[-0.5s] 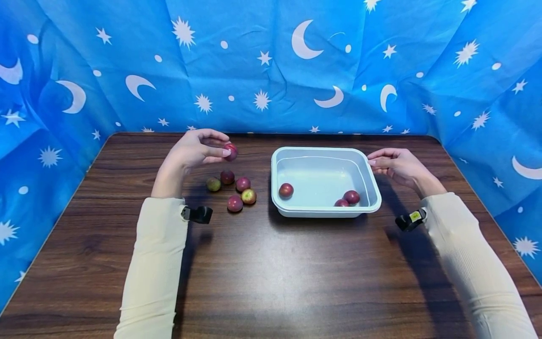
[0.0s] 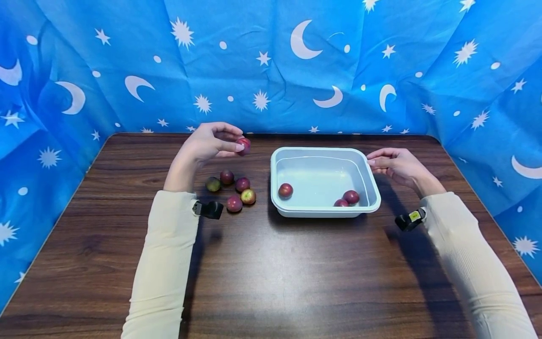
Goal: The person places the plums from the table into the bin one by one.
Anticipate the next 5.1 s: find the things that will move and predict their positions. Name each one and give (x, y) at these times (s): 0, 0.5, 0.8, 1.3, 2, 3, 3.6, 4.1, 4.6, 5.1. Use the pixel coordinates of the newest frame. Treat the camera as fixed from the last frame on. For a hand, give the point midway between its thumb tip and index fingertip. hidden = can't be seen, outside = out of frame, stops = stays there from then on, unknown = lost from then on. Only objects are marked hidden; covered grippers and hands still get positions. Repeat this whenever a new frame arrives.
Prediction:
red and yellow plum: (243, 146) (257, 146) (266, 147) (281, 154) (348, 186) stops
left hand: (238, 139) (251, 138) (261, 140) (277, 147) (288, 154) (272, 152) (252, 152) (231, 156) (212, 163) (203, 172)

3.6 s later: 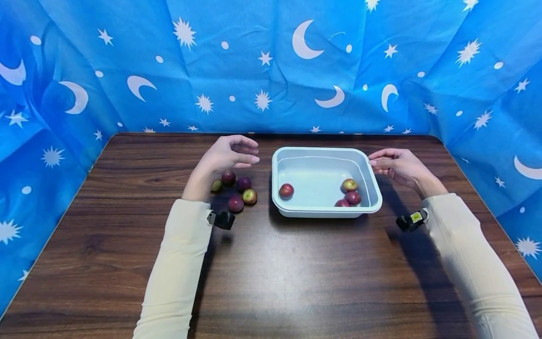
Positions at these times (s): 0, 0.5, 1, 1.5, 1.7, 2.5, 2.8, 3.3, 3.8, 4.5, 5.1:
left hand: (254, 152) (233, 156) (214, 162) (205, 172) (203, 174) (207, 179) (209, 179) (208, 179) (208, 181) (206, 177) (205, 174)

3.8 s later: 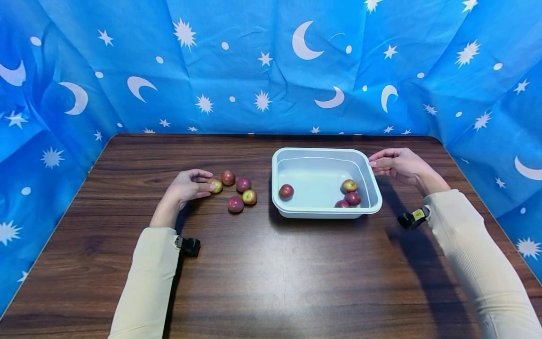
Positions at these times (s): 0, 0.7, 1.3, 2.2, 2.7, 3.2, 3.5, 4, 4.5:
yellow-green and red plum: (215, 186) (214, 184) (211, 180) (211, 173) (215, 166) (220, 158) (226, 152) (238, 146) (250, 143)
left hand: (208, 181) (206, 178) (204, 174) (205, 167) (208, 160) (213, 151) (219, 146) (232, 140) (244, 135)

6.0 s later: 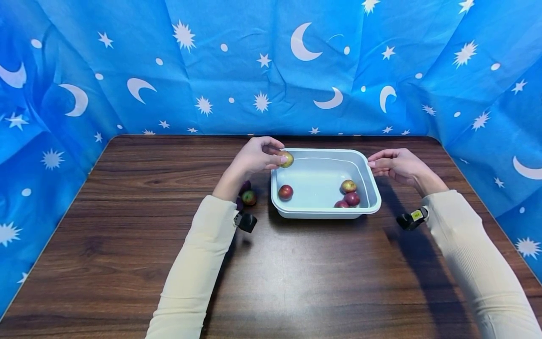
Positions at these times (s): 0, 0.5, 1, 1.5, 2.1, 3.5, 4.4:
yellow-green and red plum: (286, 159) (311, 175) stops
left hand: (282, 154) (277, 152) (268, 152) (261, 152) (250, 154) (217, 168) (223, 173)

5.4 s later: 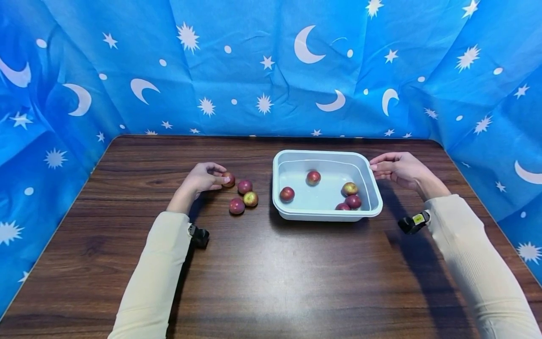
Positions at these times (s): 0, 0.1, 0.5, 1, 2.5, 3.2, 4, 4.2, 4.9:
red and yellow plum: (228, 180) (227, 180) (226, 180) (224, 178) (228, 151) (239, 141) (254, 138) (260, 139) (282, 151)
left hand: (223, 176) (223, 176) (221, 175) (218, 174) (222, 147) (233, 136) (249, 132) (255, 134) (278, 147)

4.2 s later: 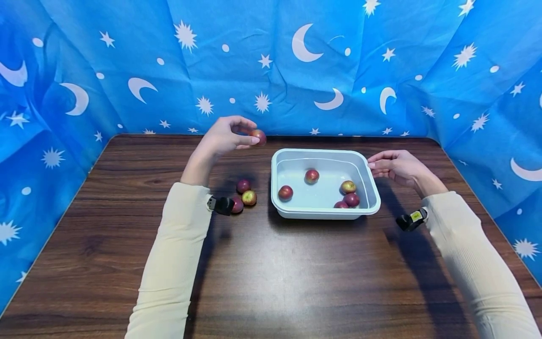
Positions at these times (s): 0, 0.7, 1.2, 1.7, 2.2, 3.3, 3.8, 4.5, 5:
red and yellow plum: (258, 137) (280, 149) (296, 177) stops
left hand: (253, 132) (276, 145) (282, 150) (273, 149) (259, 151) (232, 159) (224, 172) (226, 191) (230, 198)

